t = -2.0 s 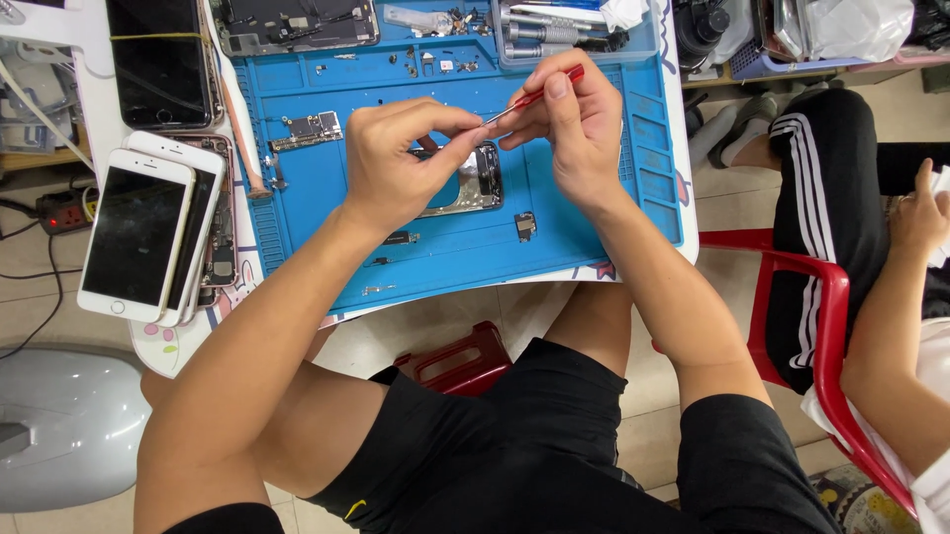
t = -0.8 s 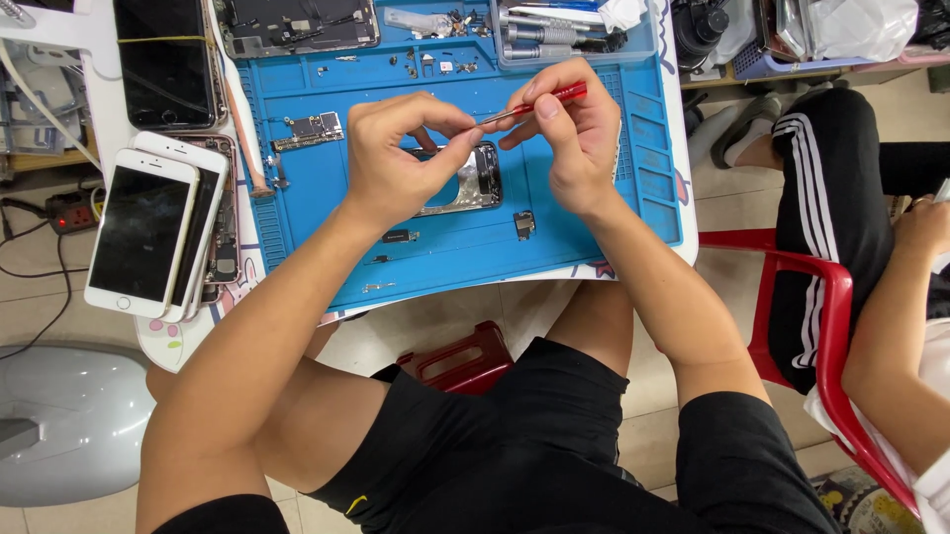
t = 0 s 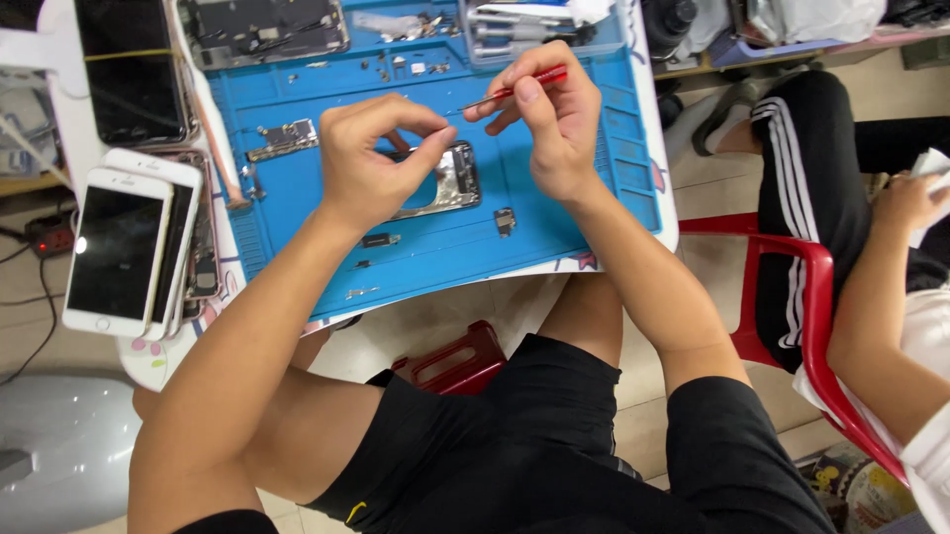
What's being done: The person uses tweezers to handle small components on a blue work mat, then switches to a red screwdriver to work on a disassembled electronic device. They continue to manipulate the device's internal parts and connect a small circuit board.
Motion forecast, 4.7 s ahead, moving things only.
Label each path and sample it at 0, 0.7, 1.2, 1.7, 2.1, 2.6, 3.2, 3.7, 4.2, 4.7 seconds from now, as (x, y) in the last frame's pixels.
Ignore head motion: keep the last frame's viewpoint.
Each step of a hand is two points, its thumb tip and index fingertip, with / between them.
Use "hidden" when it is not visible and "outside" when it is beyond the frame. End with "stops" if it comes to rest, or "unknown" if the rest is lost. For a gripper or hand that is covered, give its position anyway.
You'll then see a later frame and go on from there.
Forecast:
red precision screwdriver: (508, 92) (596, 167) (641, 204) hidden hidden hidden hidden hidden hidden (568, 348)
left hand: (455, 123)/(450, 132) (451, 123)/(447, 130) (452, 128)/(452, 130) (457, 130)/(455, 130) (458, 139)/(456, 147) (427, 95)/(418, 101) (441, 107)/(438, 108) (467, 105)/(461, 114) (471, 145)/(466, 157) (472, 151)/(467, 166)
right hand: (528, 79)/(516, 80) (651, 203)/(641, 187) (639, 201)/(628, 186) (641, 201)/(628, 188) (643, 206)/(631, 189) (551, 366)/(543, 364) (535, 298)/(530, 294) (545, 357)/(526, 349) (528, 346)/(532, 347) (555, 349)/(535, 360)

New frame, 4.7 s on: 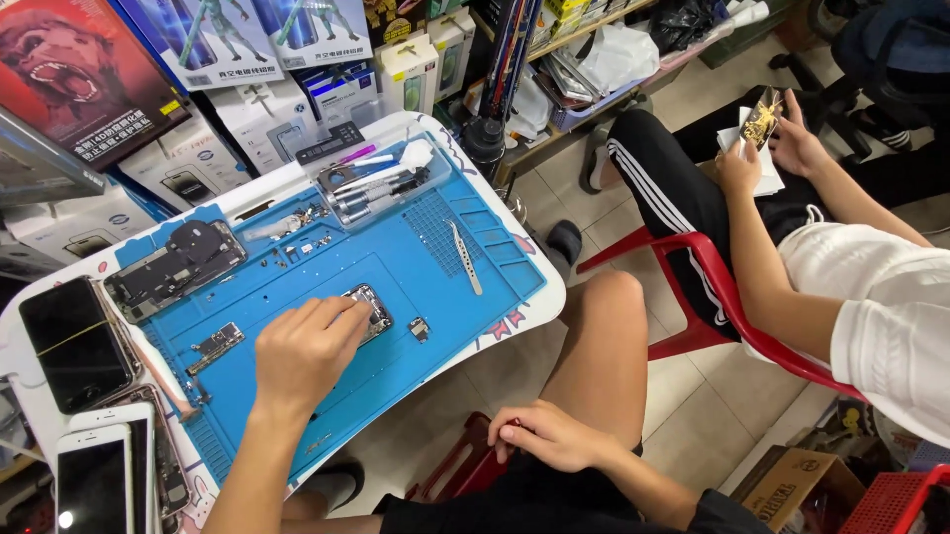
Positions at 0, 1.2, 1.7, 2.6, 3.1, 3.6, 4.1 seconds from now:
red precision screwdriver: (512, 426) (443, 230) (418, 249) (406, 256) (381, 237) (366, 260) (366, 262)
left hand: (363, 307)/(364, 320) (351, 292)/(353, 302) (341, 290)/(342, 292) (337, 293)/(343, 293) (324, 286)/(328, 287) stops
right hand: (500, 432)/(491, 449) (428, 217)/(423, 247) (410, 241)/(415, 265) (394, 249)/(397, 271) (369, 227)/(369, 239) (354, 259)/(355, 260) (347, 269)/(347, 266)

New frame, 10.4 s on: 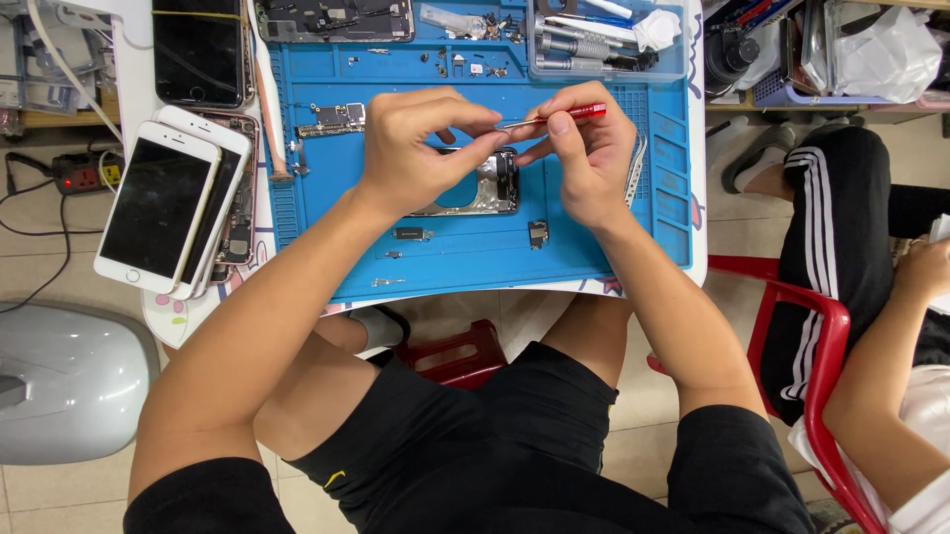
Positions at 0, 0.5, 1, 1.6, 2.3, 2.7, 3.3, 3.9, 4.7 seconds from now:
red precision screwdriver: (552, 117) (552, 118) (551, 119) (597, 86) (612, 91) (559, 134) (536, 159) (528, 166) (527, 168)
left hand: (508, 132)/(501, 123) (507, 129)/(501, 129) (507, 131)/(500, 125) (496, 232)/(474, 175) (464, 189)/(471, 168) (454, 183)/(456, 177) (473, 214)/(453, 177) (493, 214)/(464, 177) (494, 212)/(466, 176)
right hand: (552, 118)/(544, 112) (553, 118)/(544, 112) (553, 118)/(542, 113) (599, 82)/(586, 79) (616, 93)/(610, 78) (569, 133)/(547, 135) (537, 159)/(525, 157) (532, 162)/(520, 165) (530, 164)/(520, 167)

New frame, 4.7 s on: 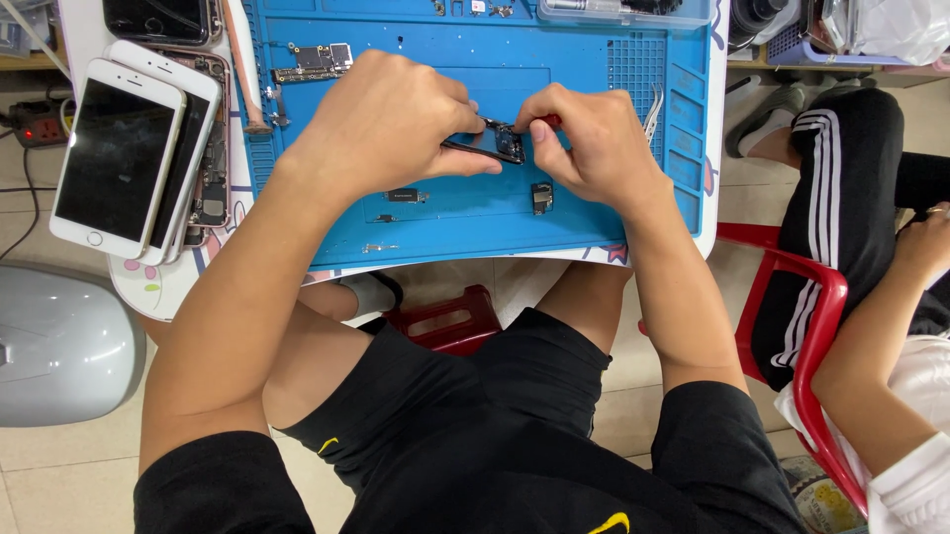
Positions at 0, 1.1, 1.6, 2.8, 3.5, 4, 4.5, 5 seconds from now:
red precision screwdriver: (534, 123) (521, 131) (518, 134) (502, 128) hidden hidden hidden (521, 121)
right hand: (538, 119)/(526, 123) (516, 130)/(493, 102) (503, 131)/(511, 117) (505, 128)/(493, 136) (521, 129)/(489, 143) (507, 136)/(500, 144) (495, 145)/(495, 151) (534, 114)/(539, 113)

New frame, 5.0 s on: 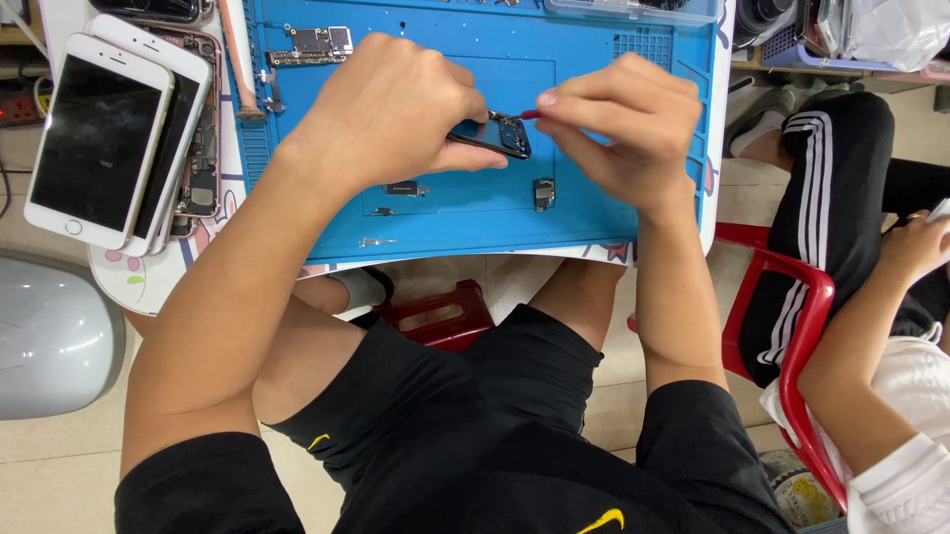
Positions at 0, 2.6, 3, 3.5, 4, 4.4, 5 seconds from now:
red precision screwdriver: (530, 114) hidden hidden hidden hidden outside hidden
curved metal tweezers: (666, 121) (666, 121) (663, 143) (670, 172) (673, 219) (712, 207) (718, 143)
left hand: (502, 165)/(462, 122) (509, 175)/(517, 80) (510, 172)/(518, 102) (507, 173)/(515, 101) (502, 177)/(512, 92) (500, 166)/(505, 89) (503, 171)/(514, 84)
right hand: (543, 107)/(549, 106) outside (648, 127)/(665, 158) (658, 162)/(660, 184) (659, 200)/(662, 202) (699, 207)/(684, 163) (685, 126)/(676, 122)

